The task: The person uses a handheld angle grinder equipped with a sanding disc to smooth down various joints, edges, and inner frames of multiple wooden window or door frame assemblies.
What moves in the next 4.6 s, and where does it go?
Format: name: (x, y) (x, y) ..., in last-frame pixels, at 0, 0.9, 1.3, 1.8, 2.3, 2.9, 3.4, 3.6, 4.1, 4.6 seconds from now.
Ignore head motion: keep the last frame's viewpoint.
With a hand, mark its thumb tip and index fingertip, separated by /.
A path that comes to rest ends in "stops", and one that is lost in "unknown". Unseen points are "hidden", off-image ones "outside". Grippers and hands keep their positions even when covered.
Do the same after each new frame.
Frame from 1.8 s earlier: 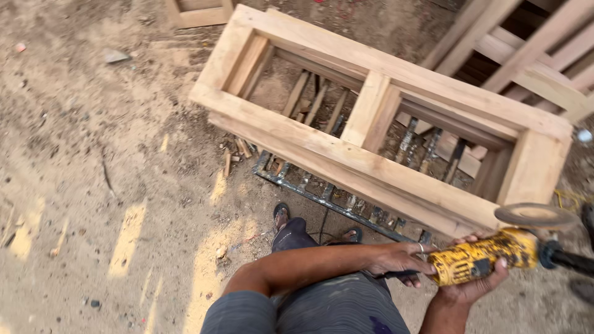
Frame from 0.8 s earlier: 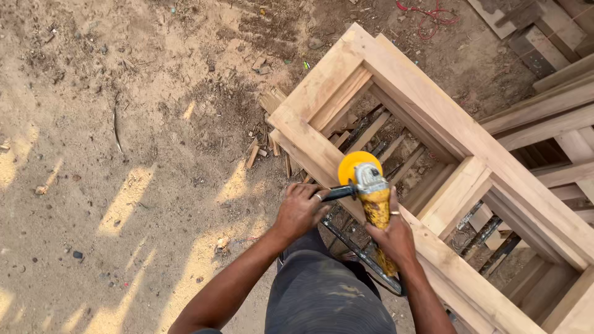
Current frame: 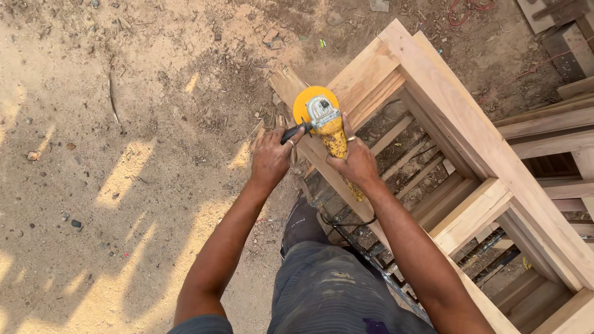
yellow angle grinder with sanding disc: (329, 131) (345, 158) (338, 145) (361, 184) (332, 137) (355, 172) (362, 125) (392, 95) (419, 66) (415, 64)
left hand: (288, 144)/(301, 129) (304, 164)/(316, 153) (298, 156)/(311, 145) (316, 193)/(334, 178) (292, 147)/(302, 136) (311, 179)/(328, 166) (322, 136)/(333, 120) (348, 95)/(365, 82) (374, 56)/(394, 51) (375, 56)/(391, 50)
right hand: (330, 159)/(349, 111) (342, 185)/(363, 142) (337, 174)/(354, 127) (354, 210)/(381, 165) (332, 145)/(347, 123) (357, 178)/(370, 155) (365, 132)/(376, 112) (396, 96)/(408, 83) (420, 65)/(434, 55) (418, 64)/(433, 55)

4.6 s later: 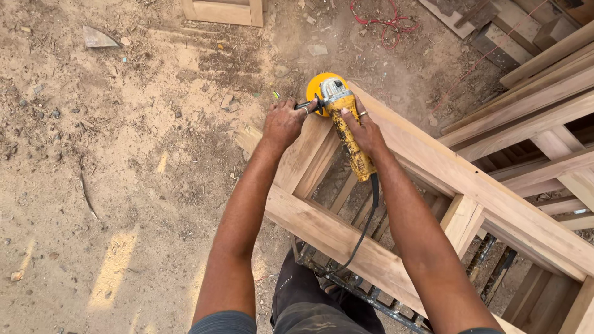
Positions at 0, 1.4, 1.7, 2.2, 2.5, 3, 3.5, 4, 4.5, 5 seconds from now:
yellow angle grinder with sanding disc: (343, 111) (299, 195) (290, 213) (294, 264) (311, 246) (275, 214) (306, 231) (296, 222) (313, 241) (285, 223)
left hand: (302, 113)/(316, 104) (263, 217)/(269, 197) (254, 239)/(258, 220) (257, 288)/(262, 271) (270, 262)/(280, 245) (243, 234)/(245, 218) (271, 245)/(278, 232) (259, 236)/(267, 222) (273, 255)/(280, 240) (248, 241)/(254, 227)
right hand: (344, 113)/(358, 97) (300, 200)/(309, 172) (291, 220)/(300, 189) (297, 274)/(304, 238) (311, 255)/(322, 222) (276, 219)/(286, 189) (310, 240)/(319, 209) (300, 230)/(311, 201) (314, 251)/(327, 220) (285, 232)/(296, 201)

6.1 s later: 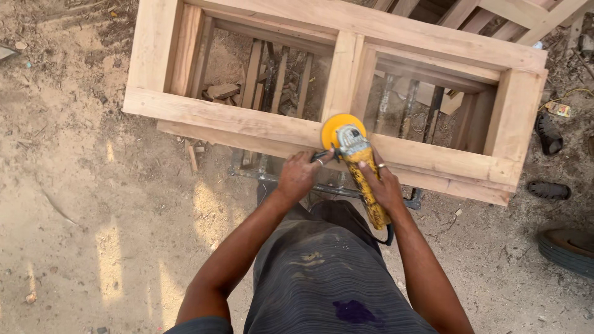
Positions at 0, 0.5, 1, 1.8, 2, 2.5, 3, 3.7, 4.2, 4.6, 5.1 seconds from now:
yellow angle grinder with sanding disc: (359, 161) (374, 165) (168, 130) (172, 1) outside outside (256, 21) (341, 34) outside outside (139, 13)
left hand: (316, 167)/(331, 151) (333, 161)/(356, 151) (150, 158)/(145, 142) (136, 16)/outside (138, 7)/outside (166, 11)/outside (223, 30)/(230, 9) (312, 28)/(330, 16) (168, 15)/outside (115, 17)/(125, 2) (104, 35)/(110, 19)
right hand: (362, 162)/(373, 145) (378, 168)/(391, 154) (161, 133)/(173, 108) outside outside outside (252, 14)/(272, 7) (341, 25)/(342, 24) outside outside (133, 7)/outside

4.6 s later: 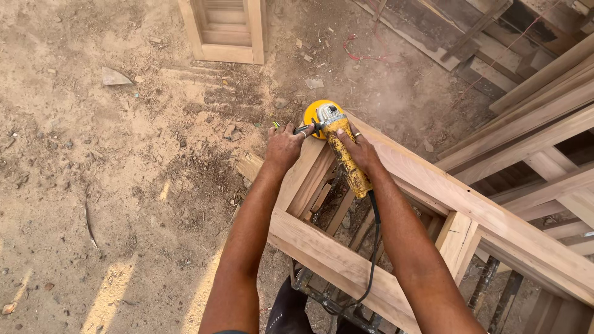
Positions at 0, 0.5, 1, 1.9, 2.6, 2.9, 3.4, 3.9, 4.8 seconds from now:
yellow angle grinder with sanding disc: (339, 136) (324, 144) (309, 161) (281, 211) (251, 263) (295, 276) outside outside (443, 246)
left hand: (299, 135)/(313, 127) (286, 150)/(297, 139) (273, 171)/(281, 159) (243, 230)/(250, 214) (209, 282)/(218, 266) (253, 285)/(262, 271) outside outside (405, 231)/(423, 225)
right hand: (340, 131)/(353, 123) (325, 142)/(337, 129) (310, 161)/(322, 145) (279, 216)/(292, 198) (247, 275)/(260, 243) (294, 290)/(310, 257) outside outside (452, 251)/(457, 238)

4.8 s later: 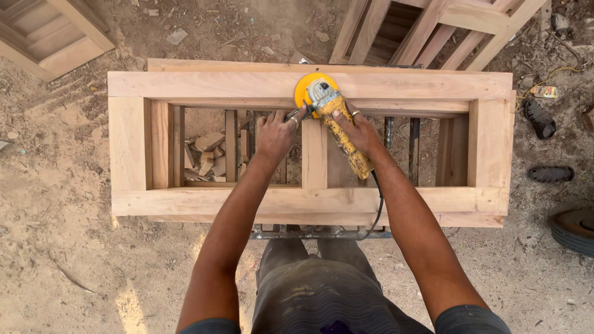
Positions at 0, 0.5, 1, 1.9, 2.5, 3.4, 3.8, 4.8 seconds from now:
yellow angle grinder with sanding disc: (333, 113) (306, 100) (337, 113) (336, 159) (338, 183) (291, 223) (419, 229) (243, 220)
left hand: (293, 125)/(305, 108) (264, 113)/(276, 97) (294, 122)/(307, 107) (297, 176)/(306, 158) (301, 208)/(307, 187) (261, 250)/(263, 234) (367, 237)/(392, 224) (215, 246)/(213, 230)
right hand: (335, 113)/(346, 96) (305, 99)/(318, 82) (339, 112)/(349, 96) (340, 164)/(346, 140) (343, 189)/(345, 165) (294, 236)/(298, 203) (426, 238)/(432, 215) (239, 228)/(247, 195)

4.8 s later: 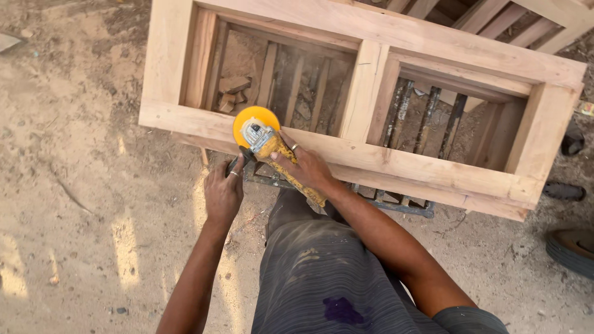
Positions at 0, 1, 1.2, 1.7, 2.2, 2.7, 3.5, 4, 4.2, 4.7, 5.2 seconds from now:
yellow angle grinder with sanding disc: (275, 151) (388, 96) (393, 77) (484, 91) (553, 108) (546, 125) (533, 90) (531, 128) (521, 160) (502, 225) (501, 266)
left hand: (240, 173)/(242, 155) (342, 99)/(361, 81) (353, 74)/(365, 58) (444, 75)/(465, 65) (502, 94)/(527, 86) (500, 107)/(523, 99) (485, 71)/(509, 64) (491, 102)/(515, 103) (486, 133)/(510, 134) (468, 197)/(491, 198) (460, 240)/(492, 244)
right hand: (274, 155)/(284, 127) (391, 94)/(394, 102) (401, 75)/(402, 69) (497, 89)/(489, 95) (574, 109)/(567, 109) (565, 124)/(558, 123) (554, 84)/(553, 84) (547, 129)/(544, 130) (534, 162)/(530, 164) (512, 231)/(509, 225) (506, 275)/(508, 267)

